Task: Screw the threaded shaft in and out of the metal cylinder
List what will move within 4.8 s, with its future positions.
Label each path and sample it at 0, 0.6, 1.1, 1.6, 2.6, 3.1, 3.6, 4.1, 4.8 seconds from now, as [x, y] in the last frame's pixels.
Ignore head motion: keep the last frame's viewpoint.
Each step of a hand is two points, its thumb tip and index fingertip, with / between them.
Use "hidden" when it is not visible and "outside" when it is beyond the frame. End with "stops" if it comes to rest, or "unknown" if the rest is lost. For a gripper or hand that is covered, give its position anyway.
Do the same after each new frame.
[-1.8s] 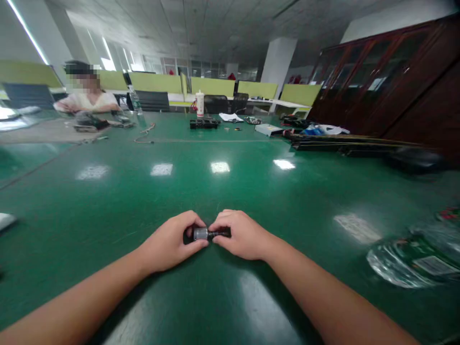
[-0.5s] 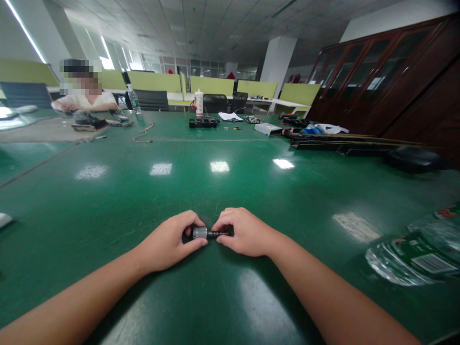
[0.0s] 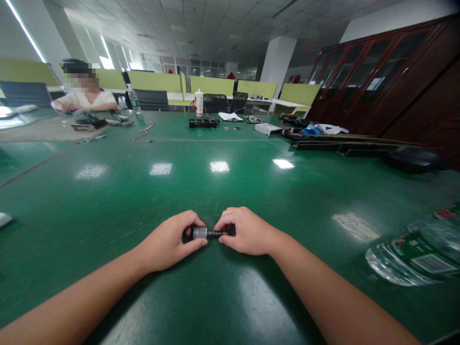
black coil spring: [224, 233] [227, 232] [230, 230] [236, 227] [237, 226] [220, 232] stops
right hand: [223, 239]/[215, 236] [226, 238]/[218, 235] [228, 238]/[221, 235] [232, 236]/[227, 231] [232, 237]/[228, 231] [214, 244]/[208, 233] [215, 237]/[209, 232] stops

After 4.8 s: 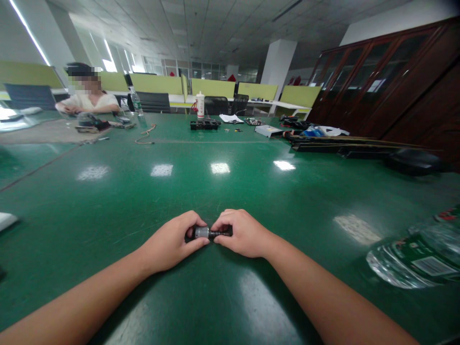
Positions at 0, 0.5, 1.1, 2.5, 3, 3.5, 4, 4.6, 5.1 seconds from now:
black coil spring: [221, 233] [222, 233] [224, 233] [240, 226] [220, 232] [221, 232] stops
right hand: [217, 239]/[212, 236] [220, 240]/[214, 235] [220, 240]/[216, 236] [235, 235]/[232, 229] [215, 239]/[212, 233] [216, 240]/[211, 235] [216, 240]/[212, 237] [219, 240]/[213, 238] [222, 241]/[215, 238]

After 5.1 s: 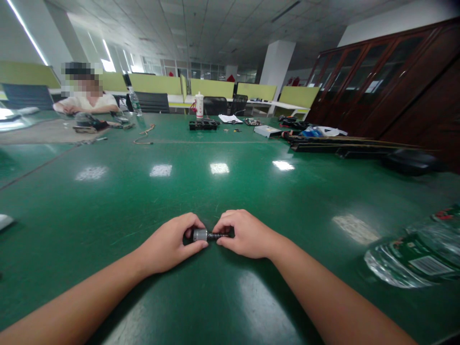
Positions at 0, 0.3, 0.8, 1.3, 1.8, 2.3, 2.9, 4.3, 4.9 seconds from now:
black coil spring: [222, 235] [223, 234] [228, 232] [235, 230] [238, 227] [221, 233] [220, 235] [221, 234] [224, 235]
right hand: [221, 242]/[214, 239] [223, 241]/[216, 238] [226, 239]/[219, 236] [231, 236]/[226, 234] [235, 235]/[229, 231] [217, 241]/[213, 237] [216, 242]/[209, 236] [219, 241]/[214, 238] [223, 241]/[217, 238]

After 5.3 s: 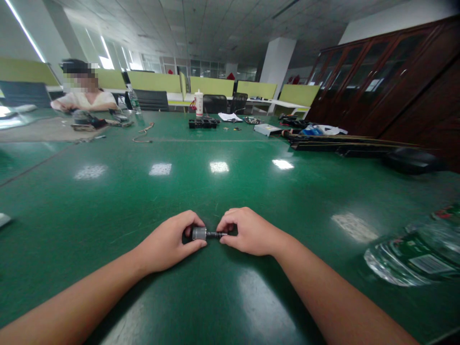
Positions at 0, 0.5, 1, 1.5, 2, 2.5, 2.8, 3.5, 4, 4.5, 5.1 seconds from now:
black coil spring: [226, 233] [228, 232] [231, 231] [236, 230] [236, 229] [235, 222] [238, 223] [226, 229] [219, 230] stops
right hand: [224, 240]/[219, 237] [225, 241]/[222, 237] [227, 240]/[224, 236] [232, 239]/[229, 235] [230, 238]/[227, 234] [230, 231]/[223, 225] [234, 232]/[231, 228] [218, 238]/[216, 234] [214, 238]/[206, 230] [212, 236]/[206, 234] [213, 239]/[208, 235]

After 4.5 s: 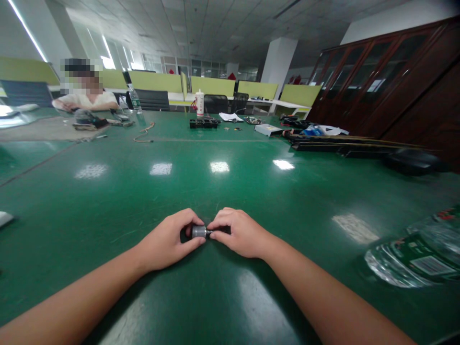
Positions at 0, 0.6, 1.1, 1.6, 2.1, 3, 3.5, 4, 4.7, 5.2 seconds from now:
black coil spring: [219, 230] [218, 231] [219, 233] [220, 232] [220, 233] [221, 232] [222, 232] [223, 232] [227, 231] [233, 228]
right hand: [212, 236]/[206, 233] [213, 238]/[207, 235] [216, 238]/[209, 236] [218, 238]/[211, 236] [222, 238]/[212, 235] [217, 240]/[212, 235] [220, 238]/[215, 234] [219, 238]/[216, 235] [223, 238]/[220, 234] [229, 235]/[225, 232]

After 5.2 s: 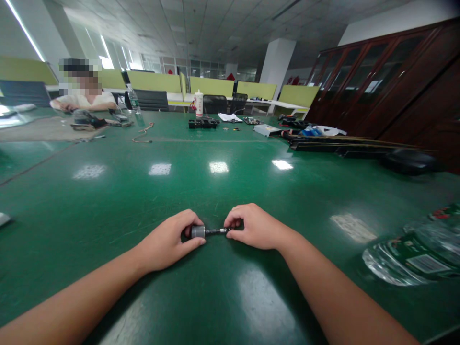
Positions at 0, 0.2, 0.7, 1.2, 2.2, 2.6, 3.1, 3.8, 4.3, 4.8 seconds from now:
black coil spring: [234, 227] [240, 222] [236, 226] [219, 232] [219, 233] [220, 233] [222, 232] [224, 231] [226, 231] [228, 230]
right hand: [230, 235]/[226, 231] [237, 229]/[233, 226] [232, 233]/[228, 230] [212, 240]/[207, 233] [214, 239]/[208, 234] [216, 238]/[210, 235] [218, 238]/[212, 235] [221, 238]/[215, 235] [223, 238]/[218, 235] [225, 238]/[218, 235]

